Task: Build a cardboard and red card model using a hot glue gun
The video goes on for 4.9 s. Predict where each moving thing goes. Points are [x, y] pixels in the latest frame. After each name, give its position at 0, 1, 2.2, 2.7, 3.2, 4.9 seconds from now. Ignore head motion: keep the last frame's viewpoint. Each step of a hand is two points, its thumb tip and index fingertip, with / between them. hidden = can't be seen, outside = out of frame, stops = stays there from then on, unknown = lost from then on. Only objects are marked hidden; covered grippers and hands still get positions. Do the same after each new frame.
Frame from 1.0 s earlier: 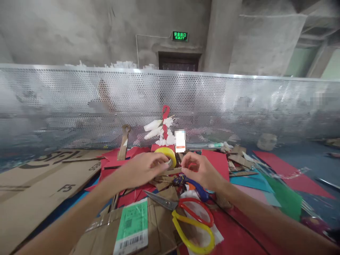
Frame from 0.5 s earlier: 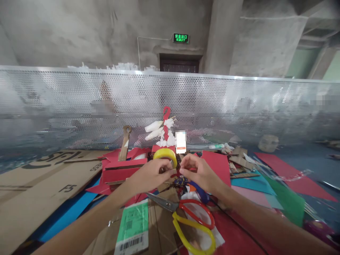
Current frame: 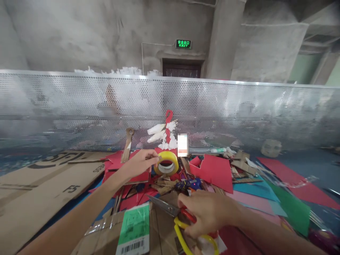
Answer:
scissors with red and yellow handles: [182, 218] [183, 184] [183, 186] [185, 183] [187, 181] [199, 238]
narrow cardboard strip: [160, 159] [161, 155] [163, 160] [164, 161] [161, 154] [174, 173]
left hand: [161, 159]/[158, 163] [159, 153]/[157, 158] [164, 157]/[162, 163] [165, 158]/[163, 163] [160, 153]/[157, 159] [162, 180]/[162, 180]
right hand: [188, 242]/[183, 212] [179, 193]/[176, 179] [177, 191]/[173, 182] unknown

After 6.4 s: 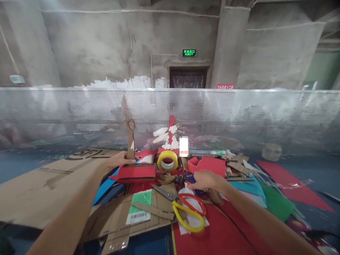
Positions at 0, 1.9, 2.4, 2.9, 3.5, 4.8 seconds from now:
cardboard and red card model with looped neck: [136, 170] [137, 167] [137, 168] [139, 168] [140, 168] [166, 173]
blue hot glue gun: [191, 179] [195, 166] [196, 167] [203, 162] [207, 162] [214, 158]
left hand: [137, 163]/[138, 160] [140, 154]/[140, 152] [140, 154]/[141, 153] [142, 154]/[143, 152] [144, 154]/[145, 152] [167, 162]/[167, 161]
right hand: [188, 188]/[199, 188] [191, 174]/[191, 176] [191, 179]/[193, 173] [197, 173]/[199, 168] [197, 169]/[200, 170] [206, 168]/[207, 169]

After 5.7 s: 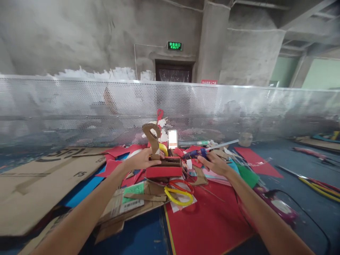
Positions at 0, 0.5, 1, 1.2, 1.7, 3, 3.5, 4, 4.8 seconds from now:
blue hot glue gun: [201, 152] [200, 154] [198, 155] [198, 155] [197, 156] [199, 154] [175, 165] [171, 163] [171, 163]
right hand: [197, 156]/[204, 165] [197, 157]/[202, 164] [194, 159]/[200, 165] [194, 158]/[200, 165] [195, 160]/[201, 166] [196, 158]/[200, 164] [171, 168]/[171, 166] [166, 166]/[169, 170] [166, 166]/[167, 168]

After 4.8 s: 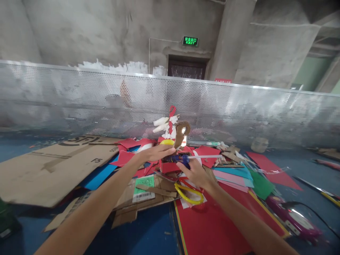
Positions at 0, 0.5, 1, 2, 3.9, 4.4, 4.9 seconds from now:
blue hot glue gun: [183, 159] [187, 160] [186, 158] [184, 159] [182, 158] [191, 155] [211, 150]
right hand: [178, 162]/[178, 164] [195, 155]/[183, 154] [183, 161]/[183, 168] [179, 162]/[180, 165] [178, 161]/[180, 163] [187, 158]/[188, 166] [208, 154]/[213, 164]

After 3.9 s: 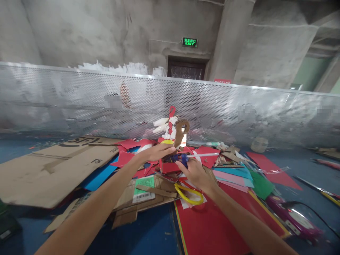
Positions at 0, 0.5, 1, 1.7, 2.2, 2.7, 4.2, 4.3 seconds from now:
blue hot glue gun: [182, 159] [191, 156] [211, 151] stops
right hand: [178, 161]/[180, 164] [187, 158]/[188, 166] [208, 154]/[213, 164] [207, 154]/[215, 164] [208, 154]/[212, 164] [209, 153]/[216, 164] stops

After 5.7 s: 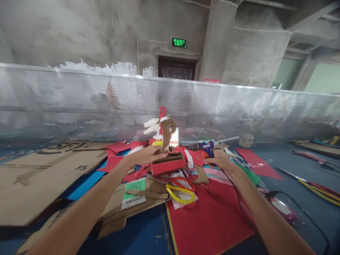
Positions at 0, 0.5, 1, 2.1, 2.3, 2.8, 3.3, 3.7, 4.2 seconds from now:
narrow cardboard strip: [146, 194] [146, 194] [146, 194] [146, 194] [140, 192] [143, 175] [155, 158] stops
cardboard and red card model with looped neck: [168, 162] [163, 157] [163, 156] [162, 160] [161, 160] [156, 155] [155, 162] [155, 162] [157, 162]
blue hot glue gun: [207, 147] [205, 151] [196, 156] [181, 166] [175, 169] stops
left hand: [167, 154]/[169, 155] [162, 147]/[163, 146] [159, 145]/[161, 145] [159, 151]/[160, 151] [159, 151]/[160, 151] [155, 153]/[158, 151] [154, 156]/[153, 157] [152, 158]/[152, 159] [147, 162]/[152, 157]
right hand: [201, 159]/[207, 161] [203, 158]/[208, 159] [197, 162]/[202, 164] [173, 182]/[177, 179] [144, 202]/[138, 193] [153, 176]/[146, 178] [161, 158]/[156, 159] [161, 159]/[154, 159] [165, 154]/[159, 154]

